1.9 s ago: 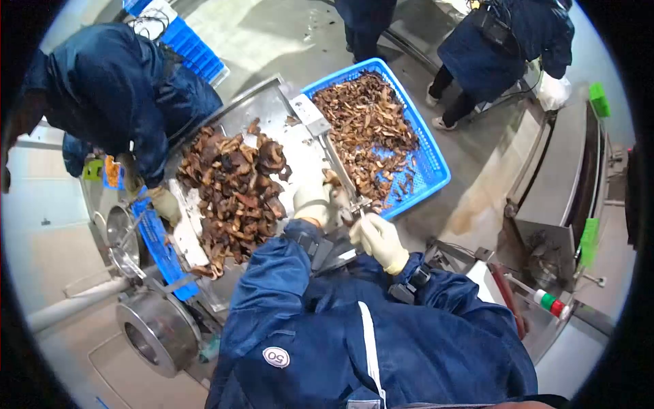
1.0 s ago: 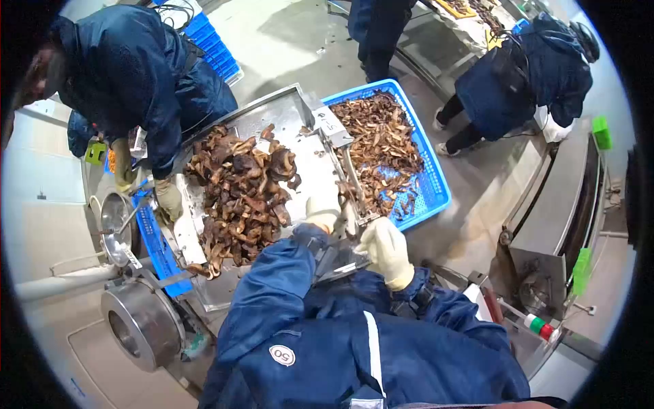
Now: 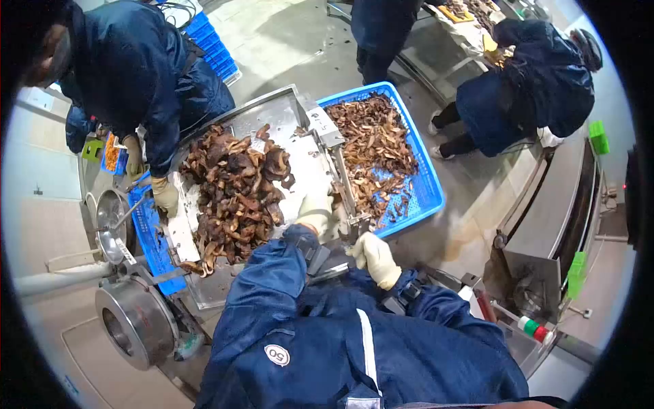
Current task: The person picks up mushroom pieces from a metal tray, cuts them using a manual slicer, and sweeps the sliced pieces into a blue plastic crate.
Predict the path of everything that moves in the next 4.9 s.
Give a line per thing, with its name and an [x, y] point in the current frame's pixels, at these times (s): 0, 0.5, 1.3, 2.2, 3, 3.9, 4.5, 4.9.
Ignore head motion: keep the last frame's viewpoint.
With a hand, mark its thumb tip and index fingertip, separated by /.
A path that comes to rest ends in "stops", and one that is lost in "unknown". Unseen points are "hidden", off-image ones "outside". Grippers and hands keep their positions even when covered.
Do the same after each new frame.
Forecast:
brown mushroom piece: hidden hidden hidden hidden hidden hidden [249, 267] [271, 257]
left hand: [328, 191]/[328, 187] [333, 197]/[330, 188] [334, 195]/[330, 196] [333, 202]/[333, 200] [336, 221]/[337, 217] [251, 263]/[246, 252] [255, 272]/[246, 265] [277, 260]/[270, 253]
right hand: [364, 239]/[356, 253] [361, 244]/[356, 255] [362, 242]/[358, 257] [361, 245]/[359, 259] [361, 246]/[358, 260] [361, 243]/[356, 255] [359, 254]/[357, 258] [364, 249]/[358, 260]

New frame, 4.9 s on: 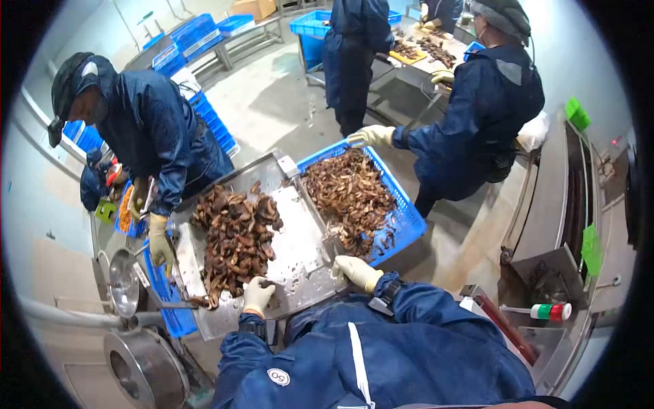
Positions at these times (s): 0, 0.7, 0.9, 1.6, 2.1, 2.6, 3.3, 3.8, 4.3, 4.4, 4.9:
brown mushroom piece: [266, 284] [312, 226] [308, 223] [310, 224] [309, 224] [313, 225] [311, 225] [312, 224] [312, 223] [311, 215] hidden
left hand: [271, 287]/[265, 282] [307, 229]/[307, 226] [305, 225]/[301, 221] [309, 225]/[308, 223] [309, 225]/[308, 219] [310, 226]/[310, 222] [309, 227]/[309, 222] [310, 225]/[308, 222] [314, 225]/[308, 218] [315, 218]/[307, 206] [207, 294]/[206, 292]
right hand: [337, 261]/[336, 274] [336, 258]/[334, 272] [333, 254]/[331, 269] [331, 240]/[326, 255] [334, 252]/[332, 266] [339, 260]/[336, 273] [332, 248]/[332, 263] [334, 256]/[335, 272] [338, 263]/[338, 275] [338, 263]/[339, 276] [331, 264]/[332, 274]

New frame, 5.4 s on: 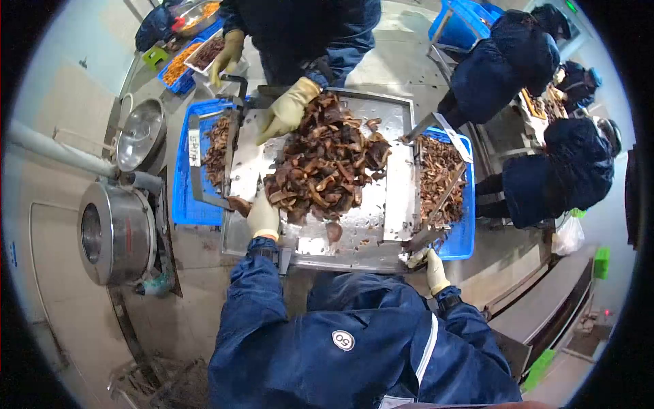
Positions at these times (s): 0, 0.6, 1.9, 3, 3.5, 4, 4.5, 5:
metal slicer lever with blade: [446, 197] [445, 195] [451, 193] [450, 194] [450, 194] [442, 193] [431, 201] [444, 193]
large brown mushroom piece: [270, 187] [357, 201] [421, 204] hidden [412, 200] [403, 194] [406, 194] [409, 192]
left hand: [274, 206]/[263, 189] [356, 196]/[351, 189] [418, 206]/[418, 192] [412, 196]/[410, 195] [414, 211]/[406, 194] [404, 202]/[400, 193] [407, 202]/[403, 195] [412, 197]/[410, 188]
right hand: [426, 248]/[418, 259] [428, 251]/[419, 259] [447, 238]/[438, 248] [446, 239]/[433, 247] [447, 237]/[433, 245] [427, 257]/[422, 260] [428, 249]/[415, 260] [440, 246]/[429, 253]

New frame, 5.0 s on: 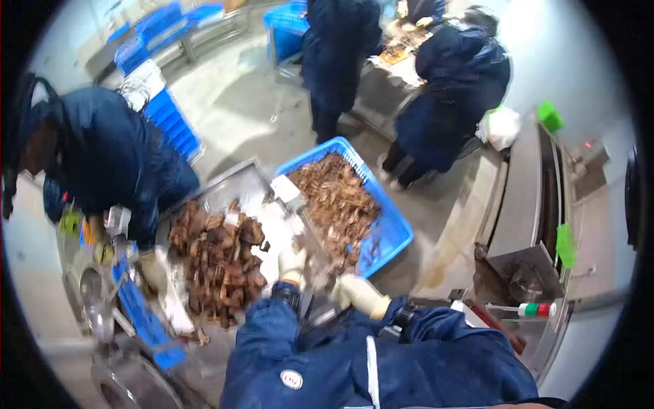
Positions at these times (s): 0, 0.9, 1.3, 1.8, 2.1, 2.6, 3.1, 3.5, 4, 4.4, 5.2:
left hand: [304, 246]/[297, 239] [304, 250]/[299, 245] [304, 252]/[299, 245] [305, 249]/[300, 244] [305, 249]/[301, 244] [313, 255]/[302, 241] [309, 255]/[304, 254] [307, 248]/[299, 247] [305, 244]/[302, 243] [307, 251]/[300, 248] [307, 255]/[303, 252]
right hand: [339, 287]/[337, 295] [336, 273]/[336, 290] [339, 274]/[337, 289] [340, 284]/[340, 300] [339, 270]/[337, 286] [341, 289]/[339, 300] [343, 291]/[337, 299] [342, 286]/[336, 298] [340, 285]/[336, 296] [341, 284]/[334, 295] [341, 273]/[336, 290]

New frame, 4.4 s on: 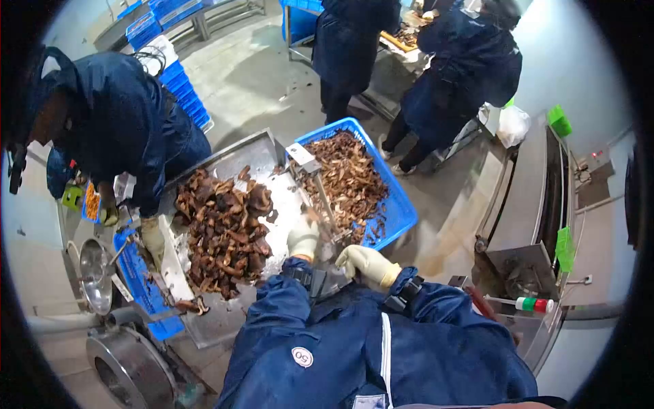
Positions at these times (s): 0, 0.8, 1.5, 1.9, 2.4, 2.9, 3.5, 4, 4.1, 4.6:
left hand: [314, 221]/[308, 218] [315, 226]/[310, 223] [312, 215]/[308, 212] [309, 216]/[305, 213] [311, 217]/[306, 213] [309, 215]/[307, 215] [310, 213]/[307, 205] [311, 214]/[307, 210] [318, 207]/[313, 192] [289, 278]/[285, 273]
right hand: [349, 253]/[341, 265] [350, 242]/[344, 259] [351, 248]/[348, 264] [350, 247]/[348, 263] [347, 245]/[345, 263] [347, 257]/[348, 272] [348, 258]/[347, 272] [351, 256]/[343, 264] [351, 258]/[342, 263] [368, 235]/[361, 229]

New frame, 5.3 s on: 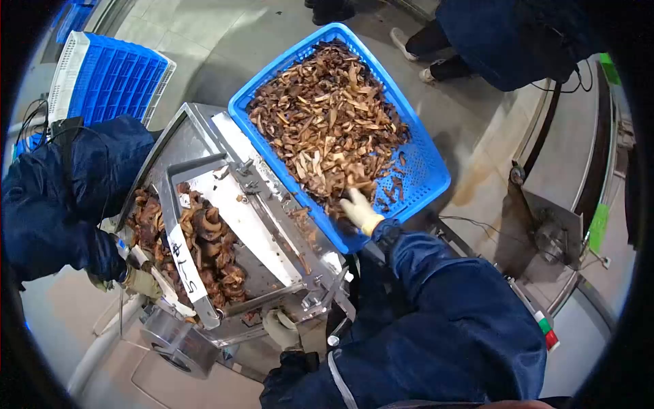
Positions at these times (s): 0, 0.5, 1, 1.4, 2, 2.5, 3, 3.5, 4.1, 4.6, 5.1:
metal slicer lever with blade: [276, 233] [276, 233] [276, 233] [276, 233] [276, 233] [276, 233] [296, 238] [293, 239] [296, 223] [292, 231] [288, 242]
round brown mushroom cap: [251, 318] [251, 318] [251, 318] [251, 318] [251, 318] [245, 324] [251, 320] [272, 255] [278, 245] [283, 245] [282, 229]
left hand: [281, 314]/[277, 312] [281, 314]/[279, 313] [280, 313]/[277, 312] [280, 313]/[278, 312] [278, 313]/[277, 312] [255, 329]/[243, 323] [256, 324]/[246, 315] [282, 272]/[269, 255] [272, 252]/[269, 241] [275, 251]/[275, 242] [275, 234]/[269, 226]
right hand: [344, 201]/[348, 184] [313, 202]/[311, 178] [385, 167]/[387, 154] [375, 140]/[372, 117] [377, 195]/[367, 180] [348, 349]/[336, 336] [317, 351]/[317, 335] [316, 353]/[321, 340] [324, 324]/[328, 324] [320, 327]/[322, 330] [318, 337]/[321, 342]

